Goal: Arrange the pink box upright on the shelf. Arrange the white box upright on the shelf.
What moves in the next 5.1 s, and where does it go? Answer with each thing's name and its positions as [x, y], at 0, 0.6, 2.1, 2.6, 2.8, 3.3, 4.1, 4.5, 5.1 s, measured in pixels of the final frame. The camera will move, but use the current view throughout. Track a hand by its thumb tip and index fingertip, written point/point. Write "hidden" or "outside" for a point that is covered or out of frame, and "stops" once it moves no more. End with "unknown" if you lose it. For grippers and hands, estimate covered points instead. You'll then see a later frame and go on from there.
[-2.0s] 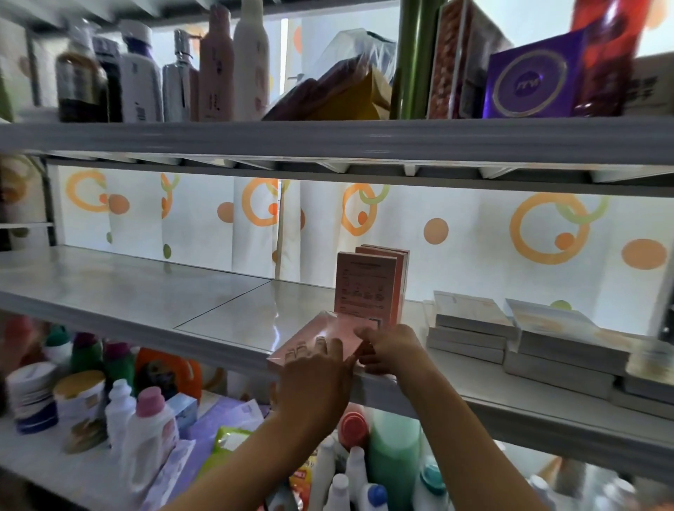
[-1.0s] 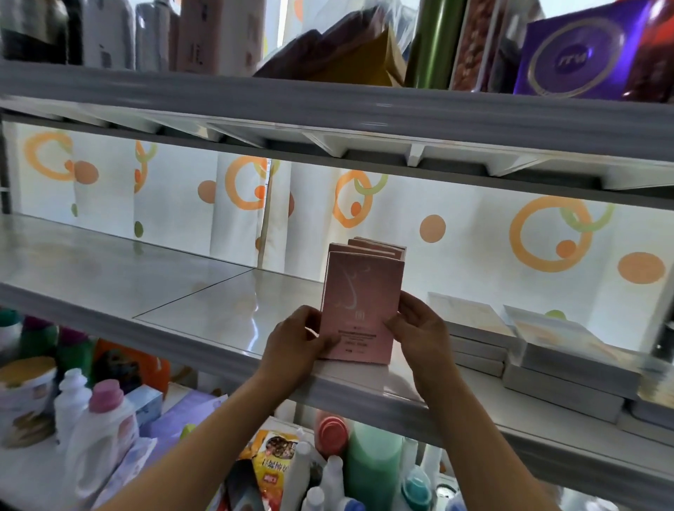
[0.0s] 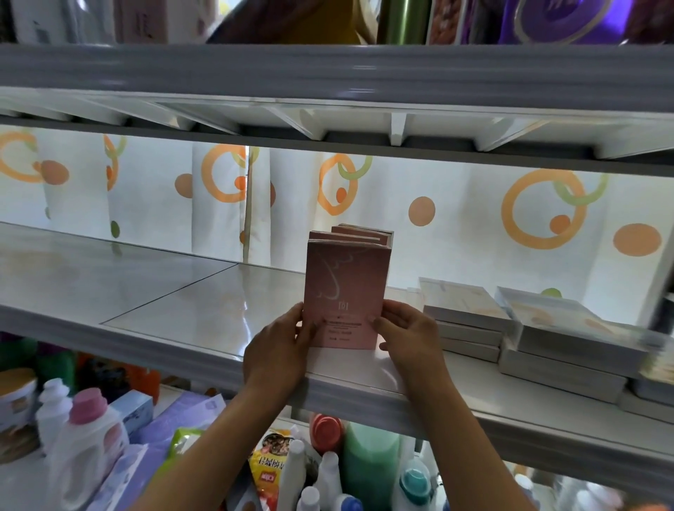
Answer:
white box with red and navy lines: [463, 302] [463, 302] [468, 304] [467, 322] [458, 316] [451, 319] [460, 335] [487, 344] [483, 329]
pair of white boxes with red and navy lines: [468, 340] [468, 340] [468, 340] [473, 365] [460, 363] [455, 366] [467, 386] [487, 403] [494, 407]
left hand: [321, 311]/[312, 300] [298, 323]/[287, 299] [458, 303]/[422, 309] [462, 325]/[426, 329] [444, 312]/[428, 325] [431, 310]/[431, 325] [428, 325]/[436, 344] [464, 333]/[427, 326] [486, 380]/[445, 353]
right hand: [370, 310]/[372, 295] [384, 323]/[393, 304] [505, 344]/[521, 301] [531, 317]/[521, 295] [487, 323]/[492, 318] [469, 320]/[488, 330] [475, 328]/[504, 341] [508, 338]/[527, 360] [528, 317]/[523, 339]

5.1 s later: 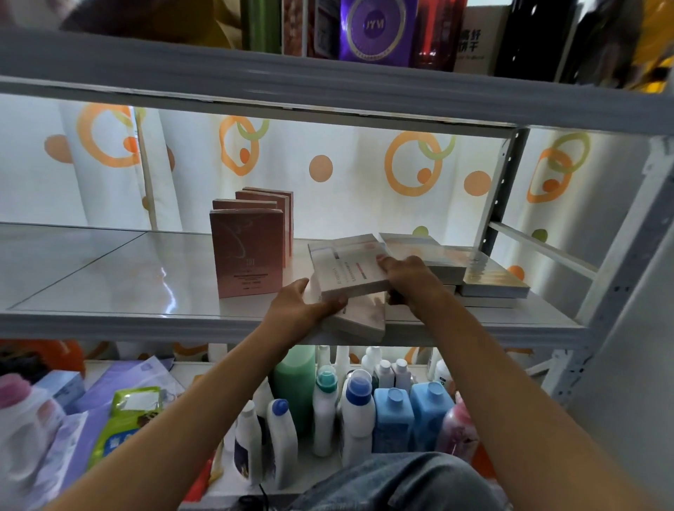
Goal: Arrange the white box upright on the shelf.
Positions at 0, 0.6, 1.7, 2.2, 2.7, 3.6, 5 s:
white box with red and navy lines: [351, 266] [364, 215] [327, 227] [326, 227] [326, 228] [321, 226] [341, 230]
pair of white boxes with red and navy lines: [353, 314] [336, 291] [338, 296] stops
left hand: [345, 298]/[326, 286] [321, 281]/[305, 273] [299, 275]/[302, 272] [299, 274]/[303, 271] [304, 274]/[306, 273] stops
right hand: [377, 254]/[378, 268] [382, 228]/[386, 231] [346, 246]/[340, 242] [342, 241]/[339, 239] [342, 234]/[338, 230] [333, 189]/[338, 203] [356, 182]/[363, 200]

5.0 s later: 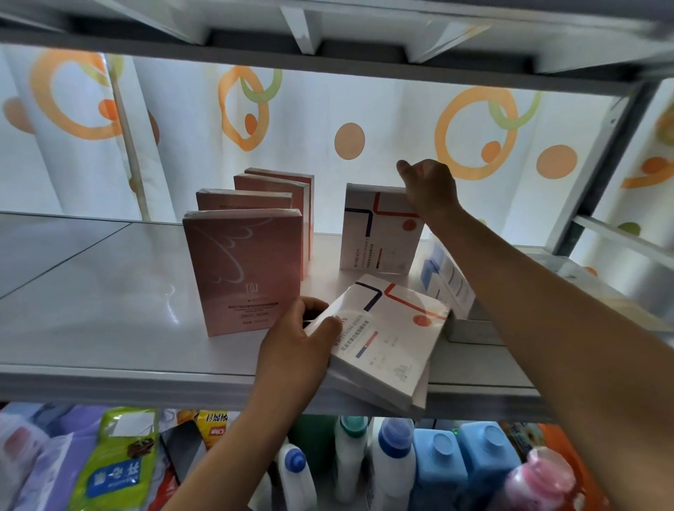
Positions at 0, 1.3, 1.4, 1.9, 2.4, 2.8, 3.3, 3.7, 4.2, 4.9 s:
white box with red and navy lines: [381, 230] [353, 260] [351, 261] [384, 214] [445, 223] [415, 296] [410, 325] [404, 324] [416, 226] [376, 231]
pair of white boxes with red and navy lines: [380, 337] [389, 335] [386, 334] [386, 336] [394, 349] [421, 389] [415, 393] [412, 397] [416, 149] [377, 176]
left hand: [337, 313]/[339, 309] [380, 333]/[346, 304] [380, 334]/[347, 307] [383, 328]/[343, 311] [337, 307]/[346, 318] [353, 301]/[359, 331] [365, 328]/[368, 338] [366, 320]/[351, 318] [404, 261]/[390, 231] [366, 249]/[358, 214]
right hand: [406, 162]/[415, 188] [366, 280]/[398, 278] [361, 277]/[398, 283] [396, 181]/[405, 194] [476, 175]/[473, 197] [447, 256]/[472, 280] [447, 306]/[478, 334] [436, 316]/[442, 352] [451, 225]/[435, 229] [395, 225]/[397, 217]

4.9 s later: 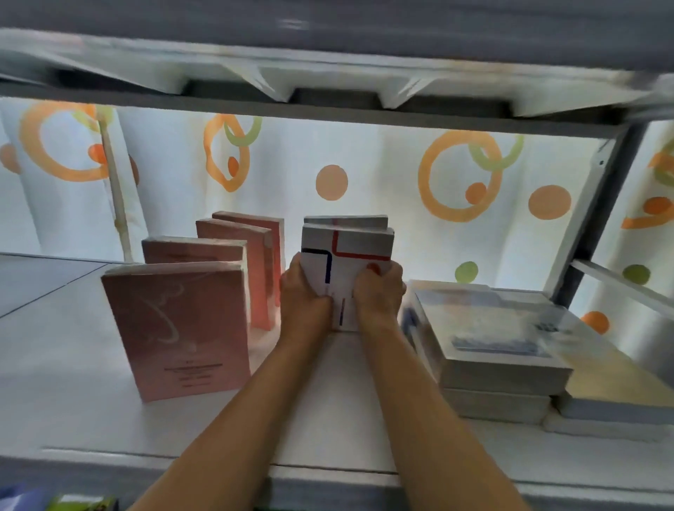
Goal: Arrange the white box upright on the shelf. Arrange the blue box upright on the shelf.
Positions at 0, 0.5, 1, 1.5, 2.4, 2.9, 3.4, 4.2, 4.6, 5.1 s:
pair of blue and white Romeson boxes: [487, 348] [487, 348] [487, 348] [487, 348] [487, 348] [487, 348] [490, 353] [477, 349] [472, 360] [486, 344]
left hand: [335, 298]/[326, 260] [321, 288]/[323, 272] [329, 281]/[312, 265] [329, 293]/[296, 282] [317, 353]/[295, 328] [371, 418]/[369, 421] [480, 330]/[400, 326] [436, 315]/[416, 340] [436, 334]/[423, 350] [454, 347]/[434, 362]
right hand: [368, 272]/[372, 262] [365, 300]/[372, 282] [363, 299]/[373, 279] [357, 317]/[379, 301] [362, 365]/[388, 329] [439, 458]/[411, 438] [569, 350]/[553, 368] [530, 352]/[534, 371] [527, 348]/[532, 378] [535, 371]/[522, 389]

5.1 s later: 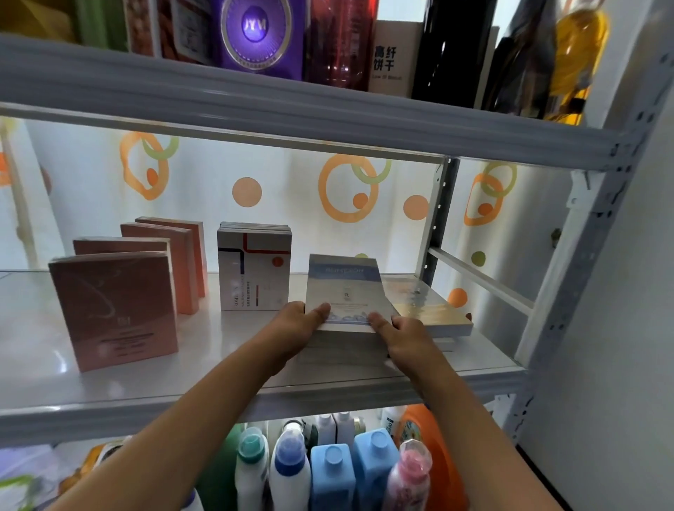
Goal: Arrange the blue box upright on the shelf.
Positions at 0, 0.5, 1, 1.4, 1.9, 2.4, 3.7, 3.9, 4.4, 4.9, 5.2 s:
pair of blue and white Romeson boxes: [347, 298] [353, 302] [345, 285] [347, 272] [346, 268] stops
pair of white and gold boxes: [428, 307] [428, 307] [428, 307] [428, 307] [428, 307] [428, 307] [423, 309] [424, 308] [424, 307] [435, 286] [429, 279]
left hand: [328, 303]/[319, 318] [331, 336]/[319, 297] [328, 309]/[326, 288] [332, 290]/[330, 279] [325, 300]/[320, 273] [312, 311]/[305, 297] [416, 306]/[395, 329] [411, 305]/[395, 326] [412, 309]/[395, 323] [413, 316]/[405, 289] [406, 305]/[401, 284]
right hand: [371, 309]/[370, 325] [367, 347]/[377, 316] [364, 323]/[370, 299] [355, 296]/[358, 287] [350, 311]/[365, 287] [356, 327]/[361, 305] [460, 309]/[457, 331] [458, 308]/[456, 329] [448, 312]/[454, 333] [449, 317]/[451, 307] [443, 306]/[445, 296]

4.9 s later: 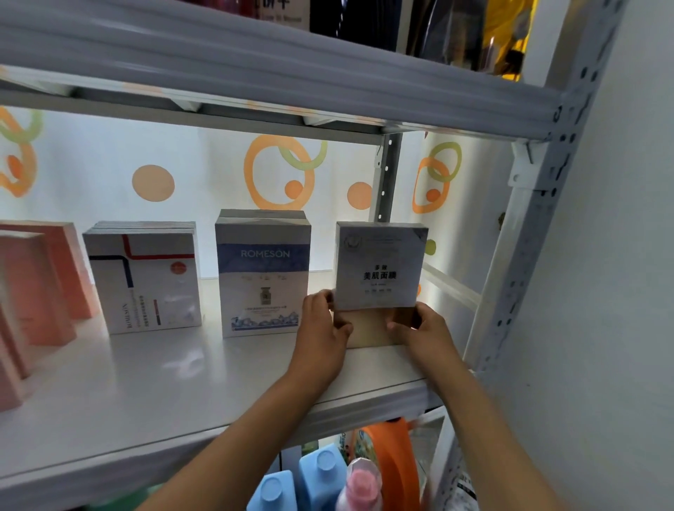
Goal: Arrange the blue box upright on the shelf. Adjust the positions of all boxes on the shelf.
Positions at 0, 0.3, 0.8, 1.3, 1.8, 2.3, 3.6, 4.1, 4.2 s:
pink box: [7, 379] [7, 379] [7, 379] [7, 379] [7, 379] [7, 379] outside outside outside
pink box: [11, 332] [11, 332] [11, 332] [11, 332] [11, 332] [11, 332] [11, 332] outside outside
pink box: [29, 287] [29, 287] [29, 287] [29, 287] [29, 287] [29, 287] [29, 287] [4, 242] [3, 241]
pink box: [66, 263] [66, 263] [66, 263] [66, 263] [66, 263] [66, 263] [66, 263] [17, 225] [16, 225]
left hand: [349, 322]/[339, 290] [343, 309]/[336, 284] [348, 306]/[337, 286] [351, 314]/[339, 300] [345, 343]/[328, 317] [300, 398]/[290, 368] outside outside outside
right hand: [390, 319]/[392, 307] [384, 306]/[387, 294] [383, 305]/[390, 292] [379, 303]/[390, 296] [373, 339]/[404, 316] [369, 366]/[382, 363] outside/[6, 171] outside/[34, 239] outside/[30, 238]

